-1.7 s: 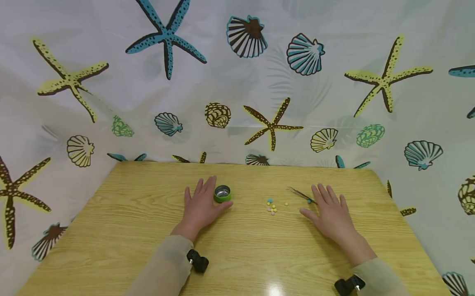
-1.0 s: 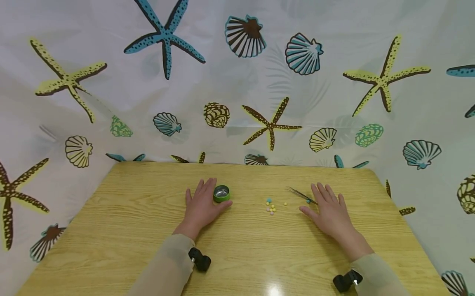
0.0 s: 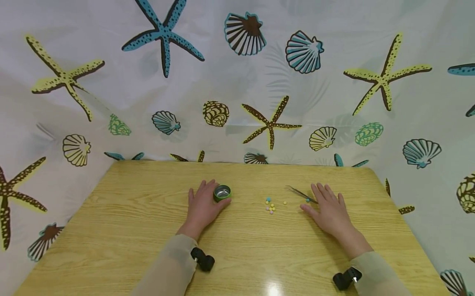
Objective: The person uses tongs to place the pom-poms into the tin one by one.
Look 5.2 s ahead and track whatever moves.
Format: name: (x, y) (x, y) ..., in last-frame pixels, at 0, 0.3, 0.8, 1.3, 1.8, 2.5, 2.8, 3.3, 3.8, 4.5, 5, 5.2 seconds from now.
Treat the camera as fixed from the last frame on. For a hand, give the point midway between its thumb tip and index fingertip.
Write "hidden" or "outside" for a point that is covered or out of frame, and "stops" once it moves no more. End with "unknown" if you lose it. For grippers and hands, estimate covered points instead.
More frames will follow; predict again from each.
small green tin: (222, 193) (224, 194) (228, 197) (234, 200) (238, 202) stops
metal tweezers: (301, 193) (301, 193) (301, 193) (301, 193) (301, 193) (301, 194) (300, 194) (300, 193) (300, 192) (305, 184) (313, 187) (313, 190)
left hand: (214, 187) (216, 189) (220, 190) (224, 193) (228, 196) stops

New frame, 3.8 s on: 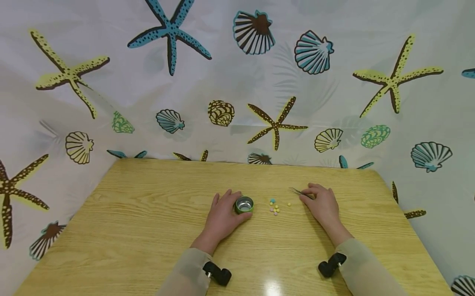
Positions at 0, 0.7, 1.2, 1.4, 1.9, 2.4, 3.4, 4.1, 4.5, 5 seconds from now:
metal tweezers: (304, 193) (310, 186) (318, 189) (318, 192) (323, 195) (331, 200) (331, 205) (331, 205) (332, 204) (322, 200)
small teal pom-pom: (312, 203) (312, 203) (312, 203) (312, 203) (312, 203) (312, 203) (312, 203) (312, 203) (312, 201) (302, 197)
right hand: (283, 190) (288, 182) (293, 185) (294, 186) (299, 189) (306, 194) (305, 198) (304, 198) (305, 197) (297, 194)

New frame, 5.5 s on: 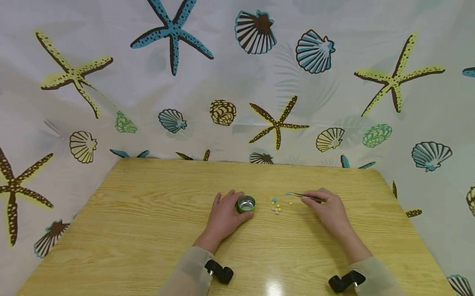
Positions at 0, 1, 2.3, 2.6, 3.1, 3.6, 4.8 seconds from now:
metal tweezers: (306, 196) (275, 198) (269, 200) (276, 197) (295, 195) (308, 198) (309, 203)
small teal pom-pom: (286, 193) (256, 197) (248, 203) hidden hidden hidden hidden
right hand: (283, 191) (255, 194) (250, 195) (257, 192) (273, 190) (285, 192) (286, 197)

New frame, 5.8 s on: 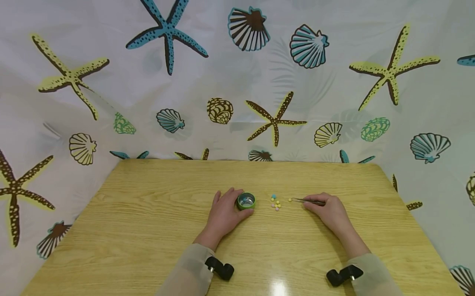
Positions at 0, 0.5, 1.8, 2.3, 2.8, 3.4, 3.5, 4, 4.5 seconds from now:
metal tweezers: (309, 201) (308, 200) (287, 192) (272, 194) (267, 197) (267, 197) (267, 197) (277, 191) (287, 189)
yellow pom-pom: (289, 200) (290, 200) (268, 190) (252, 194) (248, 197) (248, 200) hidden hidden hidden
right hand: (284, 196) (285, 196) (266, 187) (252, 190) (248, 193) (248, 194) (248, 193) (256, 187) (266, 185)

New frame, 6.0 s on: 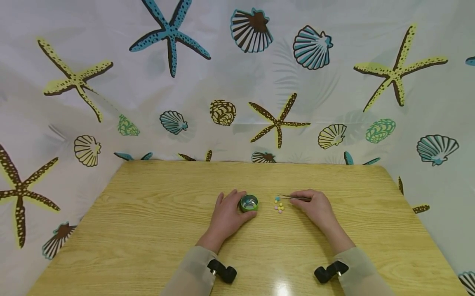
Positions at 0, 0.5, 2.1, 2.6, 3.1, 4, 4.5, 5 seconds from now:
larger blue pom-pom: (278, 198) (278, 198) (282, 197) (283, 197) (286, 198) (284, 197) (283, 192) (270, 191)
yellow pom-pom: (276, 201) (277, 201) (281, 201) (283, 201) (286, 201) (288, 199) (288, 203) (288, 203)

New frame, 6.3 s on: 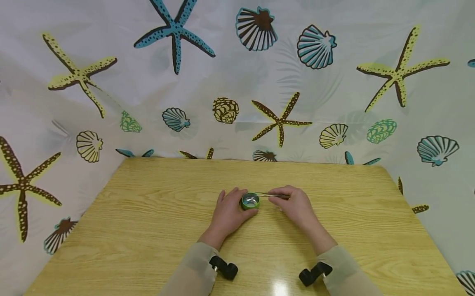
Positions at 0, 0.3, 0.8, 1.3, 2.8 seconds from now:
metal tweezers: (272, 195) (278, 194) (297, 193) (307, 194) (308, 201)
right hand: (253, 191) (259, 190) (274, 188) (284, 189) (285, 196)

